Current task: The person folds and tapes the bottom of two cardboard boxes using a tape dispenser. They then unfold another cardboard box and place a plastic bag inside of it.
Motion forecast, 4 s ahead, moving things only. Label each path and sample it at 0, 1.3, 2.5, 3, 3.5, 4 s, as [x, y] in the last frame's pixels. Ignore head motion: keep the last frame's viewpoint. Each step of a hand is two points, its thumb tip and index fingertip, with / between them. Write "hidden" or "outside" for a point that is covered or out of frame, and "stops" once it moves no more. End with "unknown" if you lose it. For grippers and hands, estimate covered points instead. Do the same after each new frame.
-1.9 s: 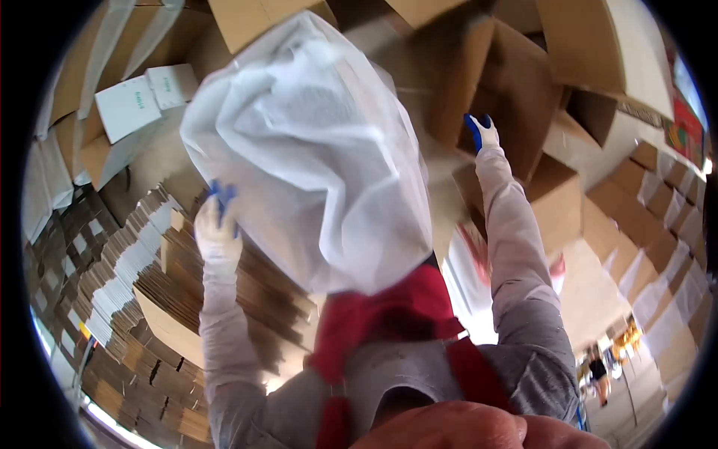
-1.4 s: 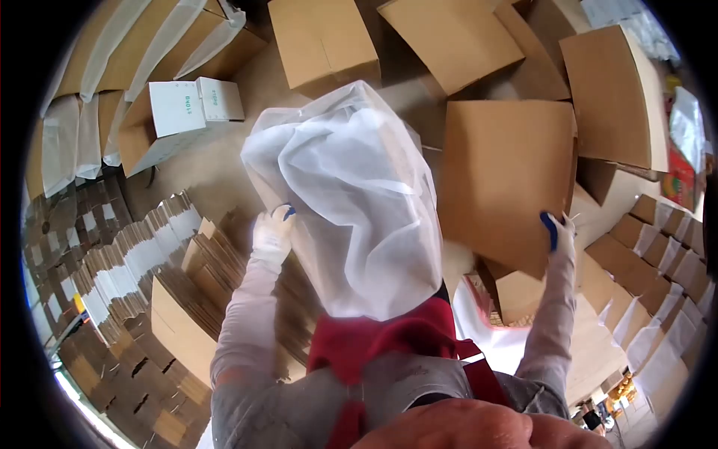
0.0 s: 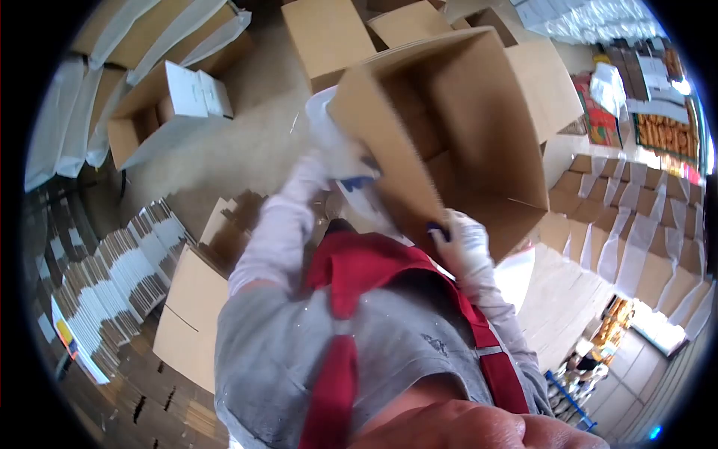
open brown cardboard box: [443, 140] [488, 183] stops
white mesh liner bag: hidden [501, 283] [544, 175] [441, 199] [455, 178] [378, 121]
left hand: [375, 175]/[368, 166] [523, 268]/[525, 257] [506, 261]/[482, 212] [452, 205]/[449, 195] [365, 232]/[358, 218] [218, 110]/[216, 118]
right hand: [432, 228]/[442, 215] [492, 276]/[500, 276] [577, 183]/[624, 169] [498, 183]/[478, 169] [534, 123]/[524, 114] [470, 6]/[466, 12]

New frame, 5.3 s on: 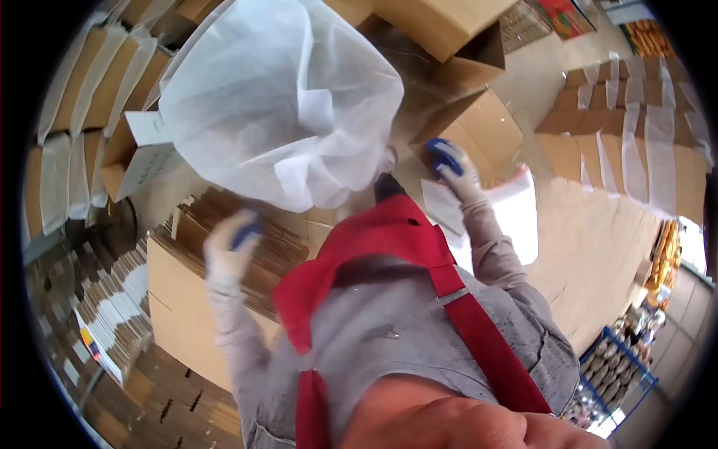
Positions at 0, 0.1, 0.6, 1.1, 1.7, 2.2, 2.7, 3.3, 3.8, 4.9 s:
cardboard box with white liner: hidden hidden [348, 90] [310, 78] [303, 55] [293, 62] hidden hidden hidden hidden
open brown cardboard box: [286, 112] [286, 112] [275, 132] [238, 129] [233, 131] [241, 155] [239, 124] [232, 130] [273, 128] [273, 128]
white mesh liner bag: [280, 107] [280, 107] [267, 133] [227, 133] [221, 136] [231, 162] [232, 123] [231, 131] [271, 131] [271, 131]
open brown cardboard box: [443, 20] [443, 20] [443, 20] outside outside outside outside outside [151, 55] [177, 75]
left hand: [253, 240]/[248, 214] [215, 191]/[212, 157] [229, 224]/[231, 208] [244, 191]/[233, 178] [226, 174]/[221, 168] [238, 196]/[232, 188] [228, 141]/[226, 134] [224, 189]/[199, 166] [189, 150]/[189, 141] [59, 157]/[60, 159]
right hand: [439, 167]/[436, 146] [461, 150]/[457, 142] [412, 102]/[408, 102] [413, 8]/[412, 4] outside [308, 2]/outside outside unknown

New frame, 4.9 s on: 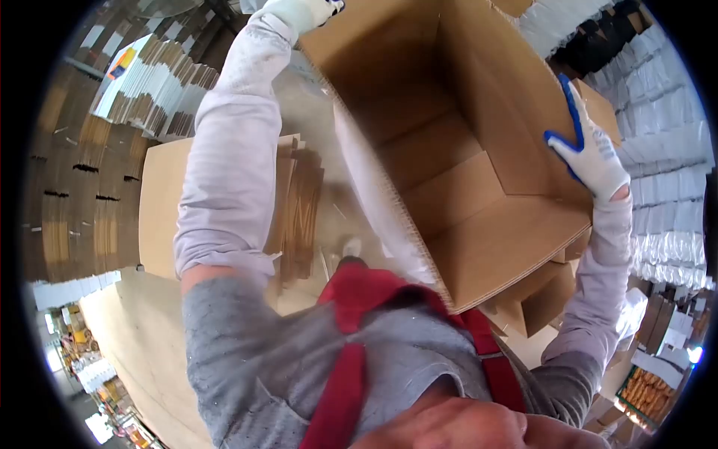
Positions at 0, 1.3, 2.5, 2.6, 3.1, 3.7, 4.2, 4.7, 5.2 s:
open brown cardboard box: [454, 152] [484, 179] stops
white mesh liner bag: hidden [422, 400] [468, 400] [487, 393] [564, 76] [535, 189] [511, 148] [466, 132] [579, 168]
left hand: [342, 2]/outside [342, 83]/[340, 71] [463, 389]/[465, 387] [474, 383]/[475, 385] [510, 9]/outside [563, 172]/[570, 151] [257, 46]/[257, 36] [331, 114]/[332, 107] [467, 185]/[556, 112]
right hand: [562, 127]/[566, 85] [469, 418]/[479, 417] [462, 418]/[474, 408] [436, 387]/[472, 391] [581, 149]/[623, 119] [599, 149]/[588, 139] [654, 171]/[655, 163] [556, 173]/[555, 168] [641, 261]/[641, 240]

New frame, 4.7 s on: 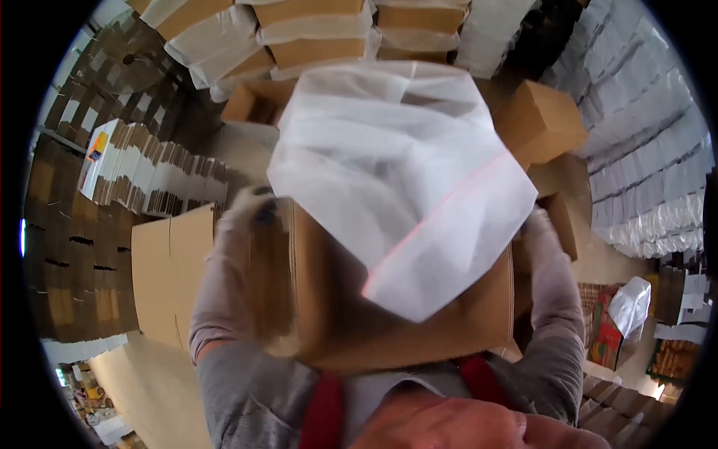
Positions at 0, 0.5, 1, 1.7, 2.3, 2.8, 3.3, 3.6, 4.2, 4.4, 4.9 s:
cardboard box with white liner: hidden hidden hidden hidden [351, 211] [330, 176] [350, 128] stops
open brown cardboard box: hidden hidden hidden hidden [334, 182] [296, 157] [340, 118] stops
white mesh liner bag: hidden hidden hidden hidden [331, 167] [294, 125] [324, 103] stops
open brown cardboard box: [398, 264] [398, 264] [398, 264] [394, 232] [302, 127] [255, 105] [317, 75] stops
white mesh liner bag: [398, 180] [452, 228] [395, 261] [404, 223] [290, 111] [249, 72] [284, 53] stops
open brown cardboard box: [419, 152] [419, 152] [419, 152] [419, 152] [419, 152] [419, 152] [419, 152] [406, 152] [475, 168] [489, 174] [486, 208]
left hand: [268, 192]/[268, 183] [329, 273]/[386, 182] [311, 357]/[312, 368] [333, 232]/[340, 217] [214, 134]/[205, 115] [212, 99]/[194, 66] [378, 156]/[361, 146] [377, 161]/[367, 152] [462, 159]/[477, 129] [472, 165]/[468, 131] [452, 210]/[471, 205]
right hand: [511, 193]/[510, 187] [573, 315]/[569, 290] [473, 374]/[478, 361] [519, 312]/[548, 286] [497, 376]/[502, 369] [460, 302]/[456, 298] [488, 266]/[485, 264] [443, 216]/[445, 216] [483, 250]/[474, 247] [495, 264]/[489, 257] [500, 242]/[515, 250]

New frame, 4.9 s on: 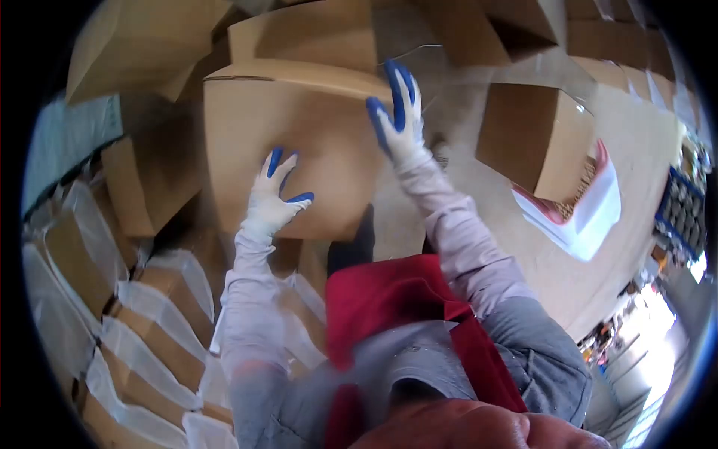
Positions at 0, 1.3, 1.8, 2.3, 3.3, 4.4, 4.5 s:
open brown cardboard box: [294, 152] [468, 130] [485, 137] stops
white mesh liner bag: hidden [593, 209] [595, 205] [568, 194] [480, 131] [495, 133] [491, 132]
left hand: [307, 200]/[290, 157] [483, 127]/[467, 104] [594, 237]/[597, 214] [571, 216]/[561, 192] [489, 156]/[485, 149] [475, 172]/[472, 158] [490, 168]/[483, 152]
right hand: [368, 104]/[392, 68] [588, 192]/[599, 188] [604, 226]/[602, 220] [585, 198]/[603, 179] [480, 160]/[477, 146] [521, 158]/[516, 153] [509, 161]/[504, 160]

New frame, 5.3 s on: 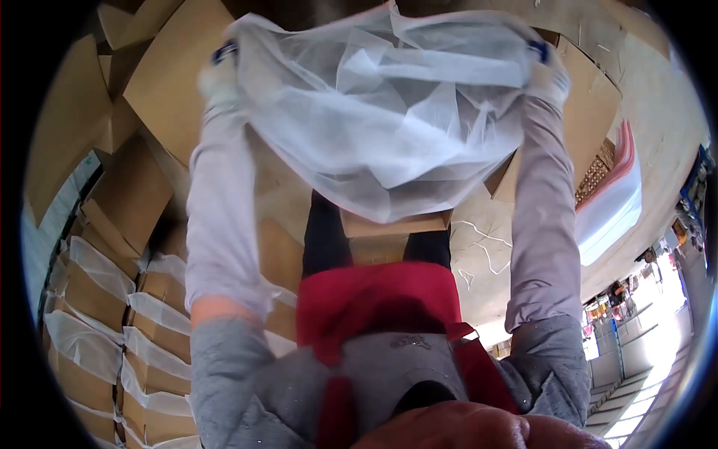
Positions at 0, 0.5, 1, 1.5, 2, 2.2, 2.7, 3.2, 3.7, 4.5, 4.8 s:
white mesh liner bag: [381, 112] [389, 115] [383, 97] [379, 151] [362, 101] stops
brown cardboard box with tape scrap: [567, 112] [567, 112] [567, 112] [567, 112] [567, 112] [567, 112] [525, 125] [631, 142] [597, 233] [516, 183] [470, 186]
left hand: [230, 46]/[228, 60] [306, 146]/[311, 145] [350, 195]/[358, 192] [326, 238]/[336, 230] [299, 220]/[284, 207] [268, 197]/[246, 180] [490, 147]/[472, 109] [472, 66]/outside [373, 172]/[404, 149] [328, 188]/[351, 140] [346, 176]/[354, 151]
right hand: [531, 44]/[542, 46] [456, 148]/[456, 146] [444, 202]/[431, 194] [451, 214]/[444, 208] [556, 207]/[554, 193] [628, 86]/[651, 85] [519, 205]/[508, 196] [680, 303]/[685, 273] [566, 428]/[588, 410] [564, 377]/[583, 346] [473, 336]/[495, 322]

